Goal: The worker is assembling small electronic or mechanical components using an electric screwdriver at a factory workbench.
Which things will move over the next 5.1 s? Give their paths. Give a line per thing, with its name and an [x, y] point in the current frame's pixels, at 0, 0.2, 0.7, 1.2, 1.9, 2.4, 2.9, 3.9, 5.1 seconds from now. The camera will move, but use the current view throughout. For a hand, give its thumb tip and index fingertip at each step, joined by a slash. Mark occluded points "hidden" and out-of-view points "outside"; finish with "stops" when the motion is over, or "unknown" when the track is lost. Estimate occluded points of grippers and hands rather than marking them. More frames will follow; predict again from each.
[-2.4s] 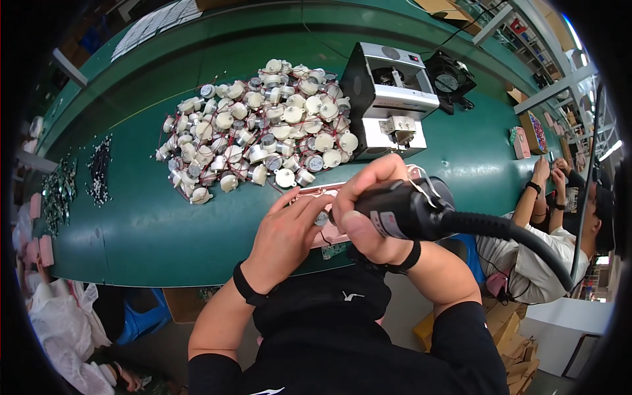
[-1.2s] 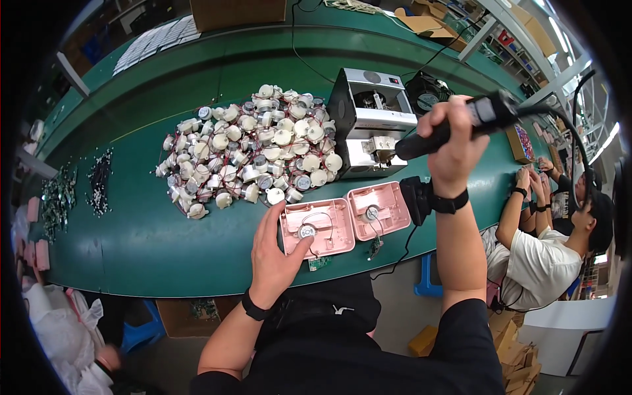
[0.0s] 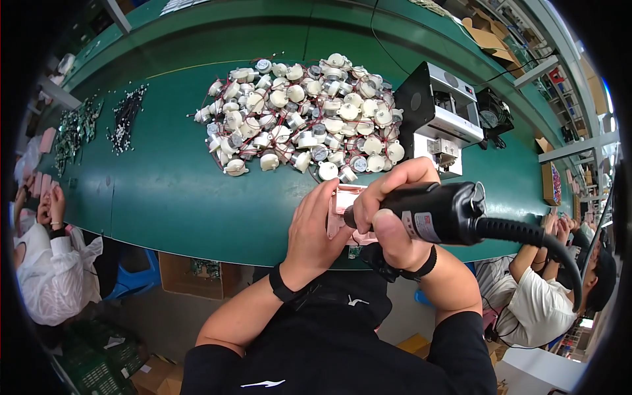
black electric screwdriver: [420, 213] [409, 208] [403, 207] [400, 182] [475, 265] [349, 230] [247, 192] [254, 207] [477, 238]
pink plastic housing: [354, 212] [354, 212] [354, 212] [354, 212] [354, 212] [354, 212] [366, 218] [513, 166] [526, 172]
pink plastic housing: [436, 218] [436, 218] [436, 218] [436, 218] [436, 218] [436, 218] [437, 208] [524, 175] [552, 190]
left hand: [346, 224]/[335, 180] [344, 218]/[334, 175] [355, 219]/[343, 180] [357, 212]/[343, 169] [371, 227]/[364, 189] [343, 301]/[344, 275] [275, 241]/[270, 232] [281, 238]/[273, 233] [159, 182]/[148, 174]
right hand: [372, 220]/[391, 181] [357, 214]/[379, 180] [370, 201]/[387, 177] [376, 174]/[384, 155] [478, 244]/[470, 228] [379, 260]/[388, 221] [402, 222]/[413, 227] [533, 174]/[532, 177] [490, 230]/[483, 205]

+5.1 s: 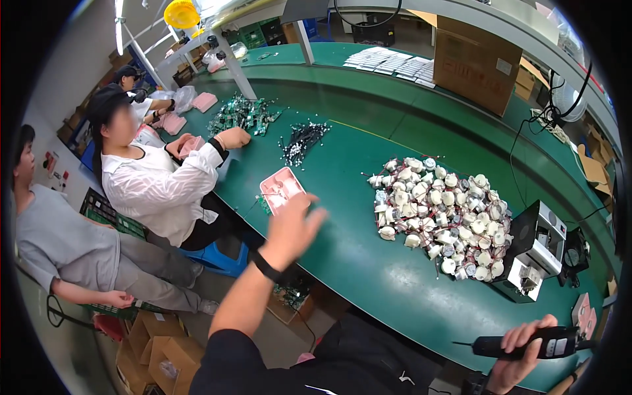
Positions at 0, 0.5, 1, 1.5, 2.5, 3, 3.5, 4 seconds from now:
black electric screwdriver: [525, 345] [542, 350] [548, 334] [544, 330] [544, 326] [546, 324] [545, 342] [581, 288]
pink plastic housing: [282, 191] [291, 204] [405, 275] [486, 305] stops
small round motor with wires: hidden hidden hidden hidden [398, 235] [441, 309] [446, 303] [453, 307]
left hand: [322, 212]/[314, 201] [269, 191]/[267, 193] [359, 274]/[359, 259] [399, 239]/[399, 216] [399, 227]/[406, 221] [436, 315]/[449, 305] [442, 308]/[458, 297] [450, 313]/[464, 301]
right hand: [535, 338]/[539, 322] [551, 336]/[557, 327] [552, 328]/[559, 315] [548, 322]/[553, 313] [547, 313]/[552, 308] [543, 309]/[549, 306] [543, 332]/[554, 326] [593, 269]/[592, 264]

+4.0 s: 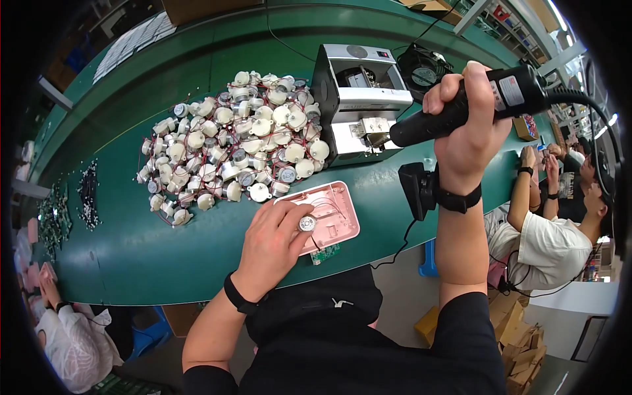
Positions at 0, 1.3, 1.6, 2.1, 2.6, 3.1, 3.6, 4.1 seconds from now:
black electric screwdriver: [466, 107] [394, 201] [426, 196] [461, 101] [386, 223] [357, 222] [392, 235] [204, 237]
pink plastic housing: [318, 217] [318, 217] [318, 217] [318, 217] [318, 217] [318, 217] [318, 217] [332, 210]
small round motor with wires: [307, 223] [321, 219] [320, 221] [320, 221] hidden hidden hidden [323, 220]
left hand: [307, 232]/[308, 212] [320, 231]/[325, 205] [318, 235]/[318, 204] [316, 256]/[297, 198] [320, 249]/[302, 191] [321, 245]/[306, 196] [313, 285]/[291, 227] [250, 275]/[244, 264]
right hand: [472, 72]/[463, 68] [347, 205]/[365, 173] [406, 179]/[414, 154] [457, 67]/[451, 65] [345, 231]/[361, 184] [313, 231]/[330, 191] [320, 243]/[343, 198] [299, 245]/[314, 240]

